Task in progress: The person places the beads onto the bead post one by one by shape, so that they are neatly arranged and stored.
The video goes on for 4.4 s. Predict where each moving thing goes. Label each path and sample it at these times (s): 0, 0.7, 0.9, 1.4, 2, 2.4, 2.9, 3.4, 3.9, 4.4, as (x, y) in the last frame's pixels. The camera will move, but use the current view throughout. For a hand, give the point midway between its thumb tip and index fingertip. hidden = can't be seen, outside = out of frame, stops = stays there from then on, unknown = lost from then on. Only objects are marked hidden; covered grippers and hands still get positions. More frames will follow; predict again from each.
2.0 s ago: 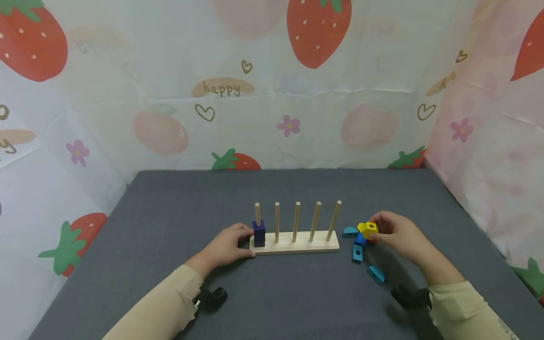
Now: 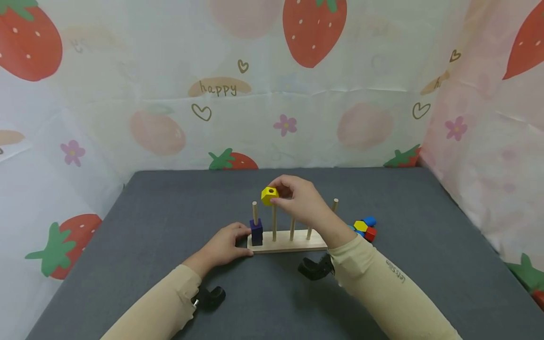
yellow hexagonal bead: (269, 195) (273, 202) (273, 206) (274, 210) (275, 217) (274, 223) (274, 233) stops
right hand: (266, 195) (270, 200) (269, 204) (271, 207) (274, 210) (274, 217) (275, 228) (276, 230) (284, 226) (307, 223)

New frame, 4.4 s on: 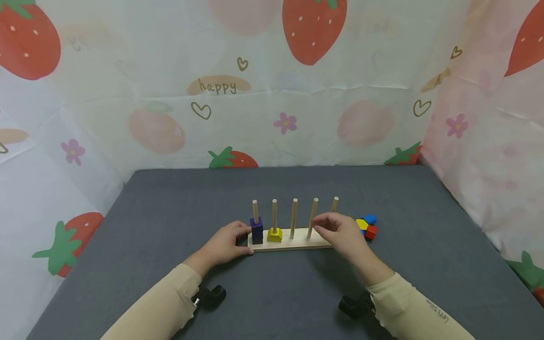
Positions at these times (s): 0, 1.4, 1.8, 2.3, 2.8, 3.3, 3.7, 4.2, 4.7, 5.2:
red hexagonal bead: (371, 232) (372, 230) (373, 231) (374, 234) (375, 233) (373, 237) (373, 236) (370, 200) (320, 183) (288, 187)
right hand: (307, 222) (358, 227) (360, 227) (359, 231) (359, 230) (356, 234) (360, 233) (356, 201) (314, 185) (283, 188)

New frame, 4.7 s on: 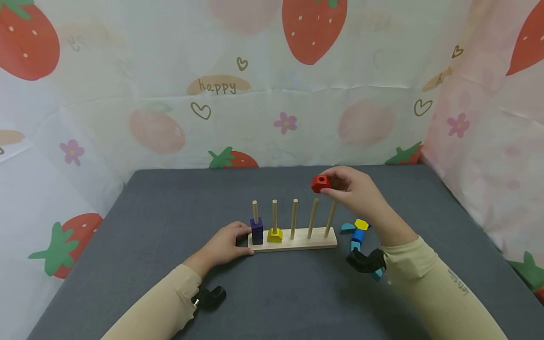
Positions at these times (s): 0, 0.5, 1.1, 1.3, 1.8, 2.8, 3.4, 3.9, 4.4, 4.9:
red hexagonal bead: (320, 183) (288, 188) (276, 194) (276, 195) (274, 199) (274, 209) (275, 223) (275, 228) stops
right hand: (314, 185) (283, 189) (273, 193) (272, 195) (271, 199) (275, 204) (276, 218) (276, 224) (279, 220) (298, 219)

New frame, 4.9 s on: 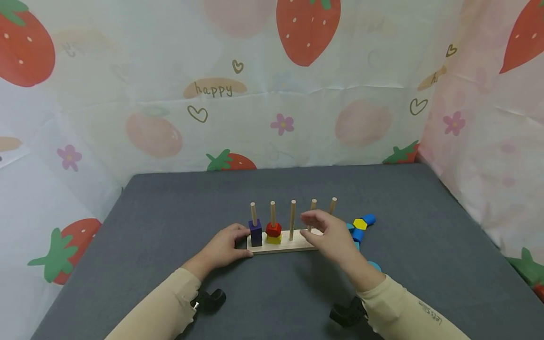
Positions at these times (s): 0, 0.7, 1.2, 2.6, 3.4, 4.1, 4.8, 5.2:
yellow hexagonal bead: (360, 224) (360, 224) (359, 224) (364, 227) (367, 228) (367, 213) (354, 183) (332, 179)
right hand: (297, 219) (345, 211) (354, 216) (355, 224) (355, 224) (359, 211) (343, 182) (323, 178)

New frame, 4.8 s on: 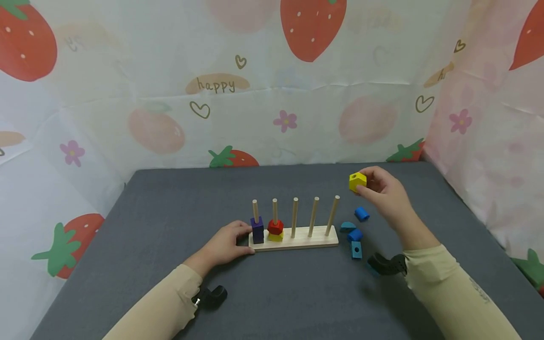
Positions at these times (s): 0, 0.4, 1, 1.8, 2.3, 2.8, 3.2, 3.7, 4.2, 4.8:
yellow hexagonal bead: (358, 182) (335, 177) (292, 184) (276, 194) (275, 198) (275, 201) (275, 204) (275, 207) (275, 214) (275, 218)
right hand: (346, 181) (326, 176) (286, 183) (271, 194) (271, 198) (270, 201) (272, 203) (274, 205) (275, 211) (276, 216)

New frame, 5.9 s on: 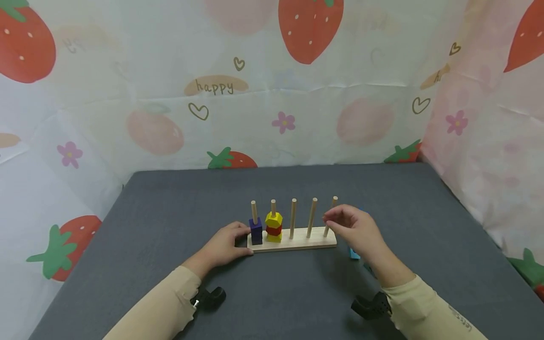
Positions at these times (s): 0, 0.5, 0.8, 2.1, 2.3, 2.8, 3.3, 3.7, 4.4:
light blue semicircular bead: (373, 267) (373, 267) (373, 267) (368, 257) (366, 250) (363, 232) (348, 203) (317, 195) (296, 196)
right hand: (318, 217) (350, 231) (357, 246) (358, 252) (357, 245) (352, 228) (338, 201) (311, 195) (290, 196)

